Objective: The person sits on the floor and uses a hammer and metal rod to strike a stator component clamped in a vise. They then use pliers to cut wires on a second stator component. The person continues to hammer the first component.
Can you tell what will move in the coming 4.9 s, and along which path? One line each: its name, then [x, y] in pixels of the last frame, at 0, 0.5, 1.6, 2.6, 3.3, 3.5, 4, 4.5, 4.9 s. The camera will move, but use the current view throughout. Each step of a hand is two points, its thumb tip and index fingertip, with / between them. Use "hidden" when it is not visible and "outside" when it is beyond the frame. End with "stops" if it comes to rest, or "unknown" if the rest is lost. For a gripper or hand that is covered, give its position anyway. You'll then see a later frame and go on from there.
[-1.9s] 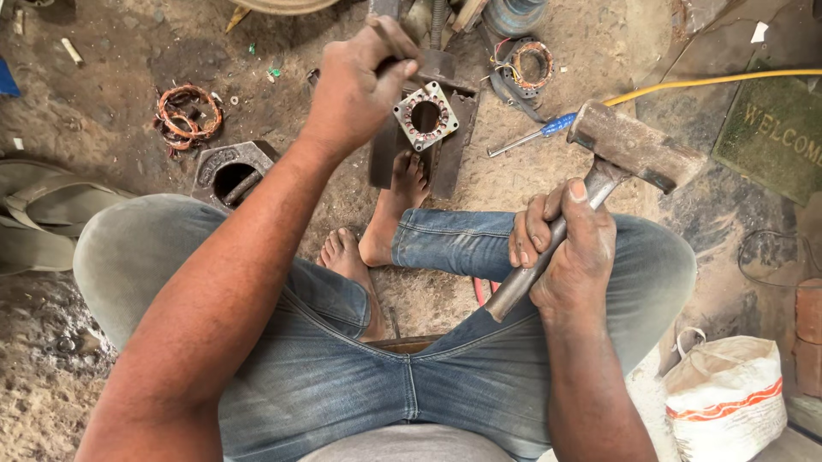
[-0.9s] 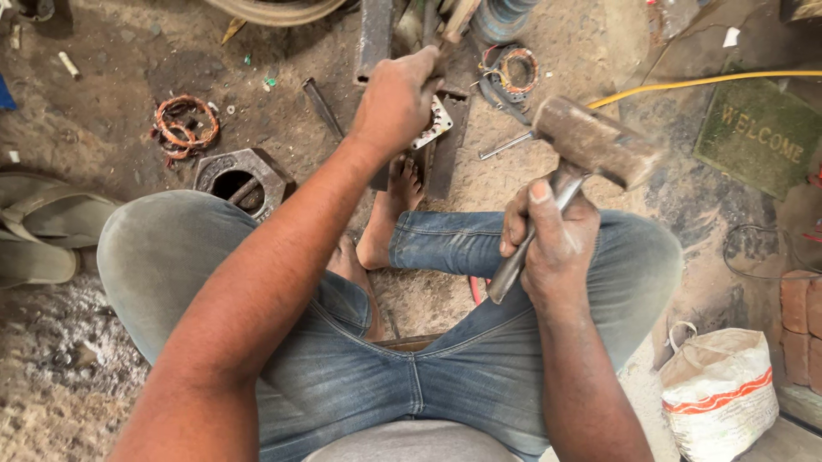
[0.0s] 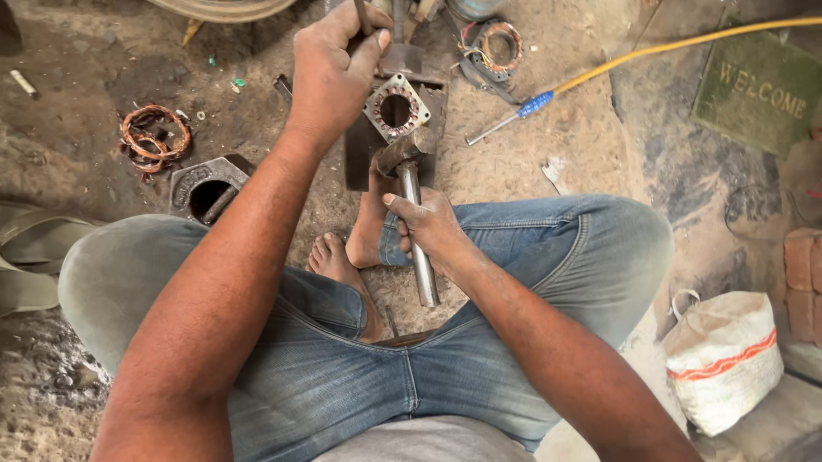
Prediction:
steel-handled sledge hammer: [410, 193] [404, 196] [493, 153] [437, 163] [488, 158] [480, 162] [472, 151] [592, 199] [478, 165]
thin metal punch rod: [365, 23] [375, 34] [404, 49] [371, 53] [402, 86] [402, 81] [385, 55] [413, 98] [380, 42]
left hand: [383, 35]/[384, 27] [393, 54]/[396, 40] [407, 69]/[413, 52] [401, 67]/[397, 60] [400, 95]/[397, 84] [400, 93]/[397, 78] [401, 78]/[395, 70] [401, 104]/[407, 89] [404, 67]/[400, 56]
right hand: [387, 195]/[399, 210] [384, 201]/[398, 217] [468, 161]/[471, 185] [417, 159]/[424, 180] [449, 173]/[461, 165] [453, 165]/[452, 181] [460, 147]/[454, 173] [517, 194]/[501, 202] [458, 169]/[460, 188]

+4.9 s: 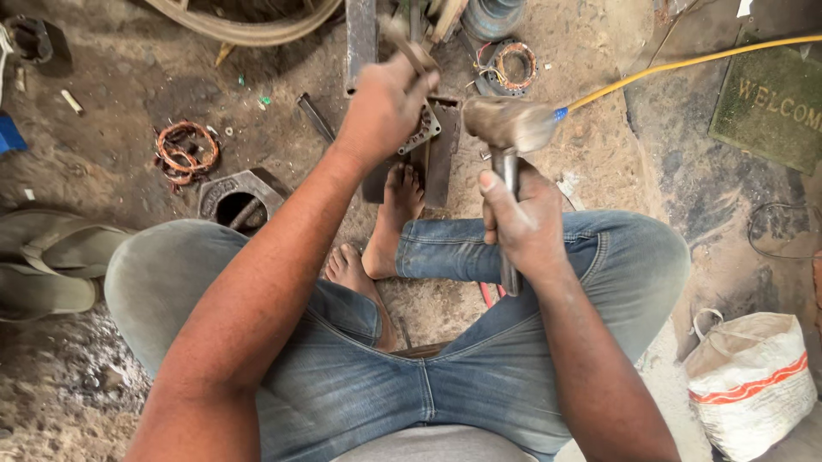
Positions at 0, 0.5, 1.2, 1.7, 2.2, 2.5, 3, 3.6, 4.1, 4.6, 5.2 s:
steel-handled sledge hammer: [506, 172] [517, 158] [484, 174] [524, 157] [524, 163] [527, 158] [511, 165] [529, 190] [514, 163] [465, 201] [512, 168]
thin metal punch rod: [412, 56] [389, 63] [396, 65] [424, 94] [364, 53] [394, 84] [399, 90] [415, 115] [387, 92] stops
left hand: [434, 79]/[431, 69] [406, 86]/[401, 80] [411, 88]/[412, 75] [414, 104]/[411, 95] [396, 79]/[392, 76] [406, 105]/[406, 92] [408, 102]/[402, 103] [402, 125]/[405, 113] [401, 115]/[402, 104] [398, 135]/[400, 125] [403, 111]/[402, 104]
right hand: [486, 176]/[488, 196] [502, 161]/[495, 186] [462, 177]/[467, 202] [498, 170]/[494, 183] [503, 172]/[498, 192] [509, 167]/[501, 184] [487, 174]/[483, 197] [484, 193]/[485, 166] [500, 178]/[492, 193] [439, 207]/[454, 190] [493, 175]/[490, 197]

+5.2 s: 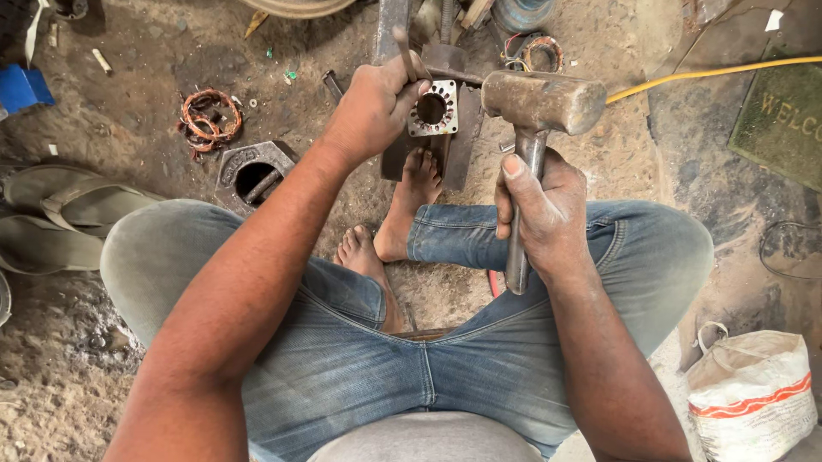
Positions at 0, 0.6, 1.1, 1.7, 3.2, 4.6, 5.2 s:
steel-handled sledge hammer: [529, 151] [539, 147] [542, 151] [537, 148] [529, 145] [517, 150] [439, 184]
thin metal punch rod: [408, 64] [420, 120] [436, 106] [399, 41] [420, 43] [425, 65] [421, 73]
left hand: [423, 89]/[422, 82] [417, 130]/[427, 75] [428, 96]/[452, 84] [424, 60]/[421, 56] [420, 66]/[423, 51] [416, 83]/[422, 64] [421, 91]/[419, 79]
right hand: [510, 156]/[504, 180] [520, 152]/[513, 179] [528, 152]/[517, 179] [521, 151]/[511, 178] [509, 157]/[502, 179] [496, 158]/[488, 178] [425, 183]/[434, 208]

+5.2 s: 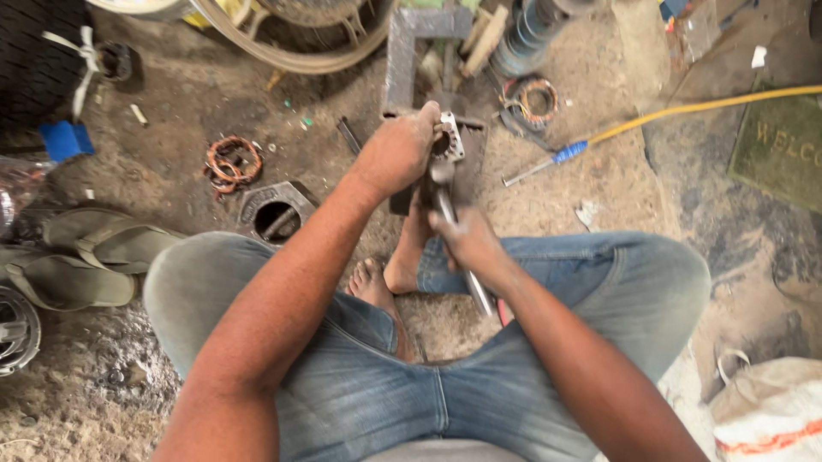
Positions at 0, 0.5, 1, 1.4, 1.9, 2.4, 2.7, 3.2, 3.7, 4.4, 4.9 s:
steel-handled sledge hammer: [448, 216] [454, 206] [468, 200] [490, 181] [487, 197] [485, 183] [543, 170] [536, 177] stops
thin metal punch rod: [428, 115] [413, 91] [401, 99] [426, 122] [422, 120] [408, 101] [399, 89] [432, 149] [429, 143] [400, 91] [422, 109]
left hand: [428, 131]/[426, 121] [428, 107]/[417, 88] [419, 117]/[410, 101] [426, 130]/[424, 117] [427, 132]/[428, 122] [424, 141]/[440, 116] [404, 98]/[409, 85] [420, 150]/[437, 120] [425, 127]/[451, 113] [421, 105]/[417, 104] [434, 121]/[432, 124]
right hand: [434, 215]/[444, 239] [441, 204]/[450, 226] [454, 196]/[458, 218] [472, 183]/[476, 206] [468, 190]/[477, 210] [462, 192]/[472, 190] [530, 174]/[519, 197] [520, 179]/[511, 202] [529, 177]/[516, 203] [521, 175]/[511, 200] [519, 176]/[511, 197]

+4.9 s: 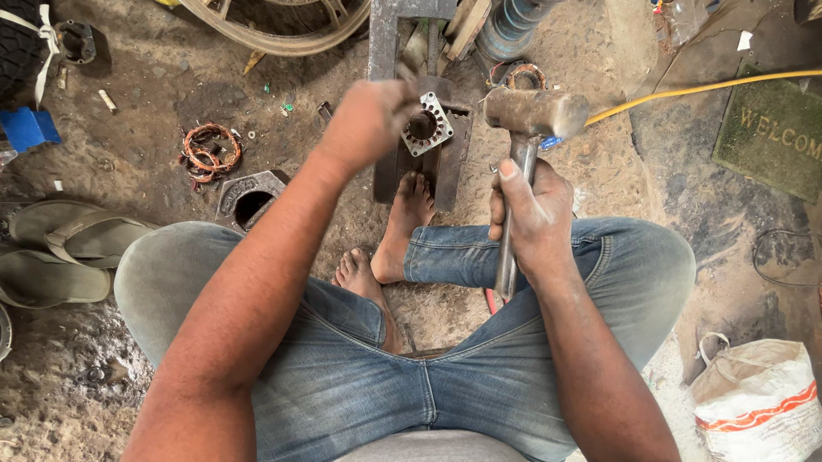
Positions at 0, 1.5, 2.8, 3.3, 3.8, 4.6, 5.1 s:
steel-handled sledge hammer: [523, 157] [531, 170] [530, 173] [444, 191] [518, 157] [500, 165] [443, 220]
thin metal punch rod: [406, 92] [413, 121] [412, 122] [416, 124] [420, 125] [406, 82] [403, 97]
square metal stator core: [423, 124] [423, 124] [423, 124] [423, 124] [427, 142] [421, 124] [421, 125]
left hand: [419, 105]/[417, 108] [420, 128]/[413, 124] [413, 137]/[422, 123] [399, 148]/[404, 138] [422, 133]/[417, 128] [416, 95]/[420, 91] [419, 112]/[406, 95]
right hand: [505, 160]/[498, 182] [503, 188]/[501, 178] [502, 187]/[494, 196] [423, 203]/[443, 186] [500, 163]/[495, 189] [489, 180]/[488, 178] [453, 201]/[445, 206]

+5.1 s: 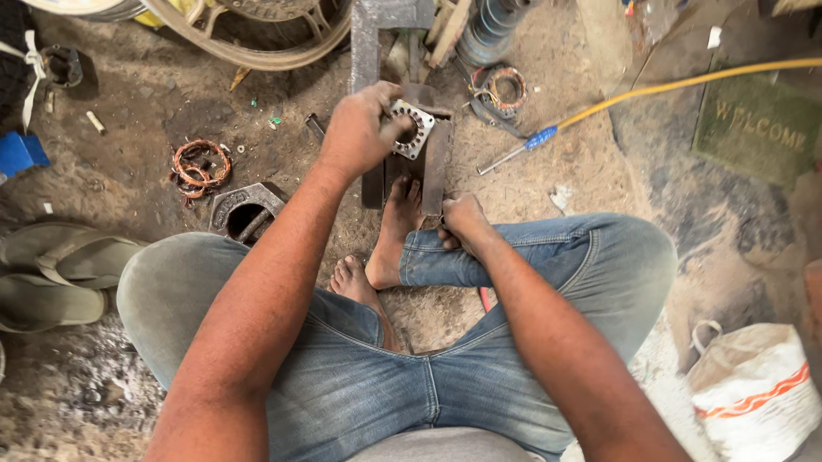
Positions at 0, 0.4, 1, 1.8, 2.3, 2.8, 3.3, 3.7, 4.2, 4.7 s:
steel-handled sledge hammer: [434, 223] hidden hidden [413, 215] [413, 215] [413, 215] [413, 215] [413, 215] [413, 215] hidden
square metal stator core: [406, 130] [416, 129] hidden hidden hidden [426, 147] [435, 151] [443, 155] [454, 159] [451, 124]
left hand: [404, 117]/[390, 101] [411, 120]/[404, 115] [413, 144]/[404, 90] [415, 167]/[410, 107] [425, 156]/[422, 119] [426, 165]/[430, 120] [430, 172]/[434, 136] [438, 201]/[446, 166] [461, 178]/[467, 132] [476, 158]/[458, 77]
right hand: [443, 204]/[436, 209] [445, 165]/[460, 155] [393, 93]/[390, 94] [388, 106]/[386, 119] [407, 100]/[412, 130] [446, 96]/[432, 129] [435, 123]/[428, 135] [405, 150]/[408, 158] [459, 90]/[453, 124] [619, 44]/[566, 113]

